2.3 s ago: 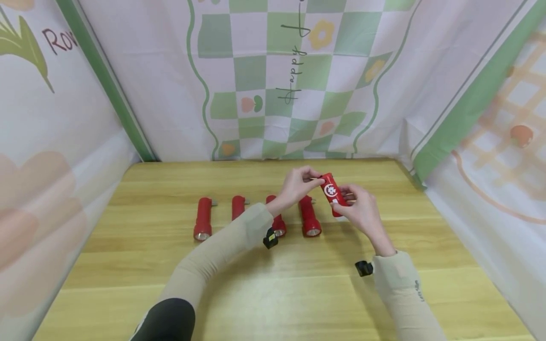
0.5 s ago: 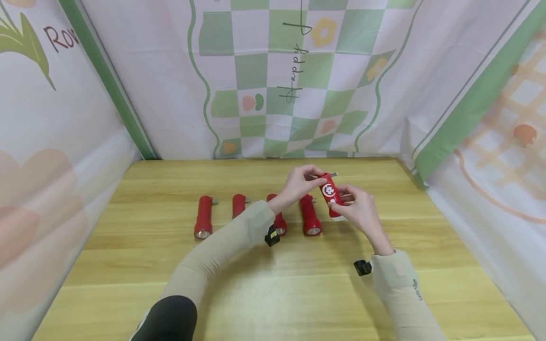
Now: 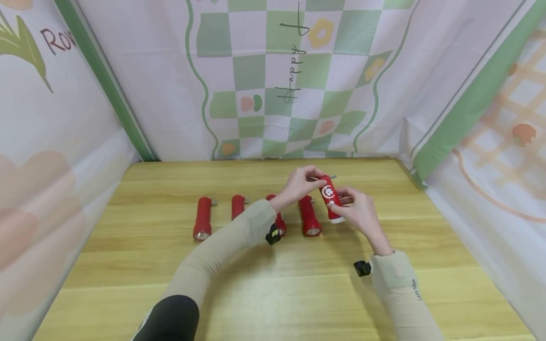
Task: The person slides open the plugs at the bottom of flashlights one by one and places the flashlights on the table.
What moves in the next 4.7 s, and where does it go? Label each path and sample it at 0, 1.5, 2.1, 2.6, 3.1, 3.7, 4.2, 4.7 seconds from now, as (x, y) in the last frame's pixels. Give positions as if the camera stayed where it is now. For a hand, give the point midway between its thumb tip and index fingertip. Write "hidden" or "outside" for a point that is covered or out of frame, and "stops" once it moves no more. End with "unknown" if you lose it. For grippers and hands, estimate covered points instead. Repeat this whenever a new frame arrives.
red flashlight with white logo and white rim: (331, 199) (338, 206) (339, 208) (341, 211) stops
left hand: (337, 179) (347, 187) (347, 190) (348, 193) stops
right hand: (345, 199) (351, 206) (351, 208) (352, 210) stops

